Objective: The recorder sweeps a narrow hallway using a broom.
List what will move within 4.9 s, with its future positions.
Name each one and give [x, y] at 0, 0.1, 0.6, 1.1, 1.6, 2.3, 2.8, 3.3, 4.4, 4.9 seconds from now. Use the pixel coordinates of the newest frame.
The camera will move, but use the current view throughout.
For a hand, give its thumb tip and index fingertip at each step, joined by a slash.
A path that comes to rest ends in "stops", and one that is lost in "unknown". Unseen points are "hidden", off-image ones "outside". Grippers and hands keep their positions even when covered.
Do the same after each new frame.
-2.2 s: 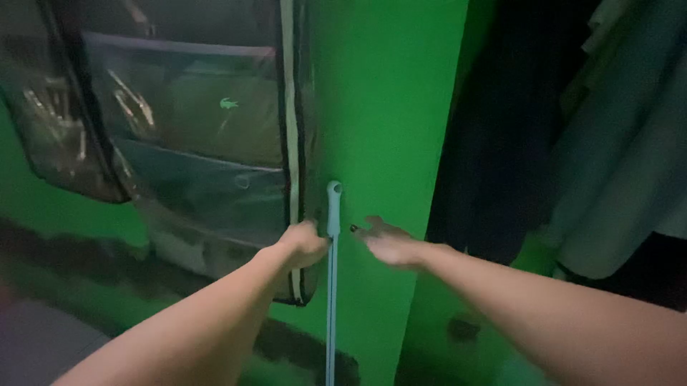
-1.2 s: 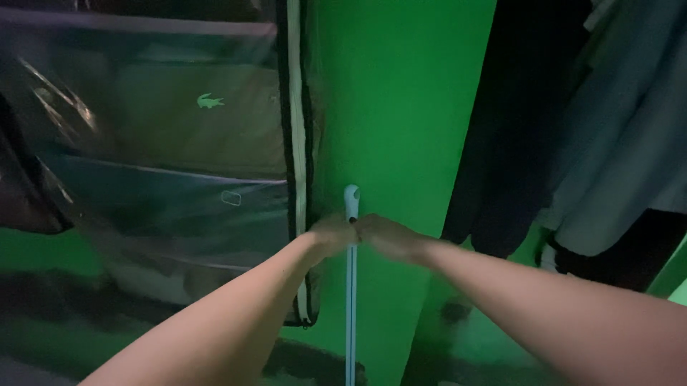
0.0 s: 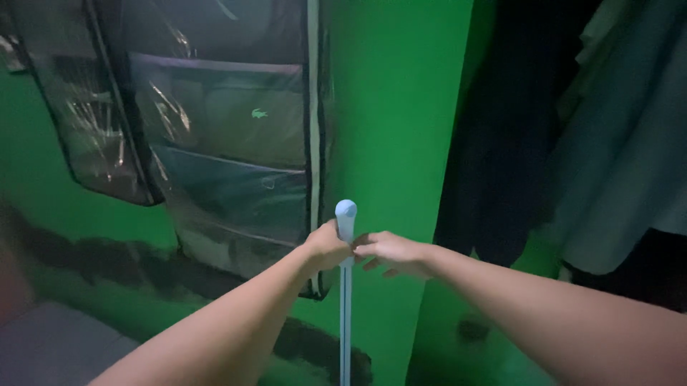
blue broom: [346, 306] [347, 310] [324, 311] [246, 311] [177, 337] [180, 355] [155, 348] [72, 318] outside [59, 265]
left hand: [356, 251]/[348, 229] [359, 257]/[349, 236] [333, 260]/[330, 240] [257, 251]/[264, 217] [206, 276]/[214, 251] [187, 296]/[203, 278] [160, 272]/[175, 274] [29, 186]/[89, 232] [44, 237]/[63, 249] [66, 260]/[77, 271]
right hand: [354, 251]/[355, 244] [353, 255]/[352, 251] [321, 254]/[329, 260] [242, 231]/[248, 242] [198, 260]/[203, 267] [218, 295]/[210, 307] [182, 276]/[177, 310] [109, 226]/[92, 282] [38, 204]/[2, 232] [33, 222]/[26, 230]

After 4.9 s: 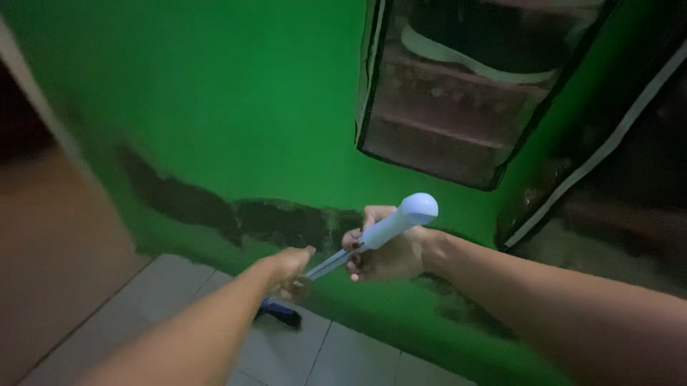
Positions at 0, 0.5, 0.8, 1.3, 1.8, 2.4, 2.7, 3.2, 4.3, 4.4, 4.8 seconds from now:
blue broom: [331, 264] [269, 250] [272, 252] [255, 273] [223, 279] [169, 276] [122, 272] [151, 267] outside outside outside
left hand: [310, 250]/[309, 258] [279, 242]/[289, 247] [274, 249]/[277, 254] [263, 267]/[262, 275] [247, 270]/[251, 275] [196, 270]/[201, 273] [165, 253]/[166, 268] [180, 263]/[179, 276] [314, 291]/[316, 288] [316, 290]/[315, 285] [310, 287]/[316, 285]
right hand: [362, 225]/[364, 239] [287, 217]/[285, 230] [277, 238]/[272, 240] [260, 262]/[260, 271] [229, 274]/[229, 280] [164, 275]/[164, 280] [134, 273]/[137, 277] [162, 267]/[166, 271] outside outside outside

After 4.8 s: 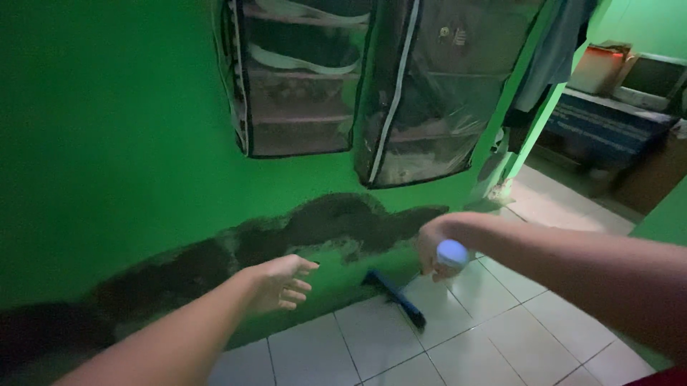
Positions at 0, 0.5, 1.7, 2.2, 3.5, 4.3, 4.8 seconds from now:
blue broom: [427, 274] [345, 271] [205, 362] [311, 297] [462, 232] [203, 352] outside
left hand: [311, 267]/[301, 273] [304, 250]/[300, 261] [215, 332]/[219, 344] [324, 272]/[327, 276] [365, 241]/[351, 251] [209, 305]/[208, 329] [169, 363]/[175, 379]
right hand: [431, 263]/[436, 265] [372, 227]/[373, 242] [205, 347]/[212, 353] [329, 272]/[325, 277] [456, 209]/[458, 217] [226, 325]/[232, 334] outside

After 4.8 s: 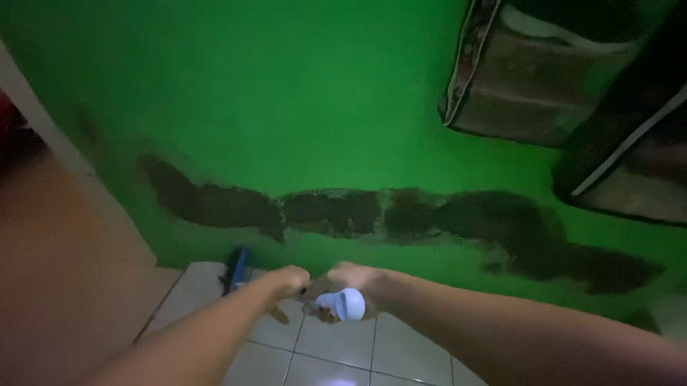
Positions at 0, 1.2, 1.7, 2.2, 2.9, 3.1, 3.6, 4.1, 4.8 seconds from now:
blue broom: [304, 296] [541, 316] outside outside outside outside outside outside outside
left hand: [311, 269]/[309, 283] [564, 286]/[533, 324] outside/[686, 348] [654, 277]/[628, 299] outside/[666, 320] outside outside outside outside
right hand: [305, 291]/[305, 300] [559, 310]/[558, 322] outside outside outside outside outside outside outside

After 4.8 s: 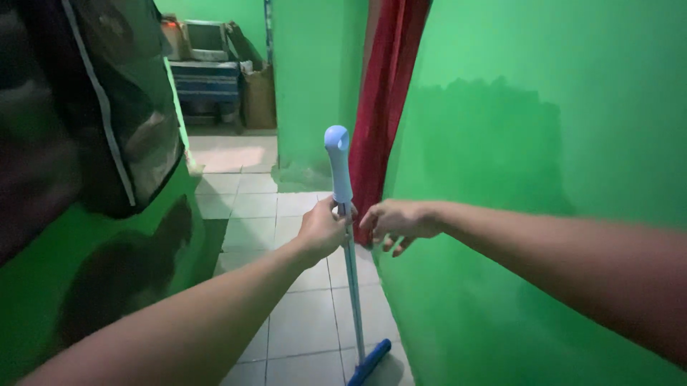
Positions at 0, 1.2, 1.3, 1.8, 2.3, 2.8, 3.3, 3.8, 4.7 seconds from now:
blue broom: [351, 268] [373, 382] outside outside outside outside outside outside outside
left hand: [349, 217]/[351, 214] [384, 317]/[389, 316] [398, 329]/[400, 326] outside outside outside outside outside [409, 384]/outside
right hand: [375, 236]/[365, 230] [388, 358]/[383, 337] [401, 367]/[395, 355] outside outside outside outside outside outside

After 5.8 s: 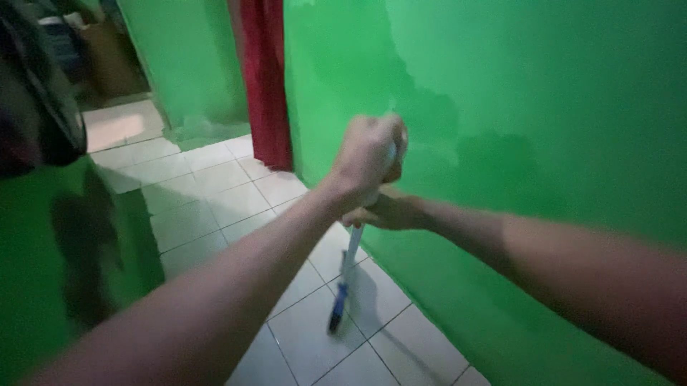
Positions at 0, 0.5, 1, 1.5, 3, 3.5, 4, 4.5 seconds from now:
blue broom: [354, 241] [470, 286] [417, 281] [308, 234] [271, 250] [333, 233] [313, 232] [249, 206]
left hand: [398, 126]/[399, 152] [486, 152]/[475, 176] [465, 185]/[452, 205] [390, 210]/[373, 230] [337, 200]/[339, 222] [317, 141]/[324, 170] [323, 136]/[324, 166] [287, 131]/[296, 161]
right hand: [342, 223]/[344, 218] [436, 267]/[454, 277] [409, 267]/[422, 279] [361, 233]/[346, 232] [304, 243]/[303, 246] [317, 225]/[316, 223] [310, 216]/[306, 221] [271, 202]/[274, 205]

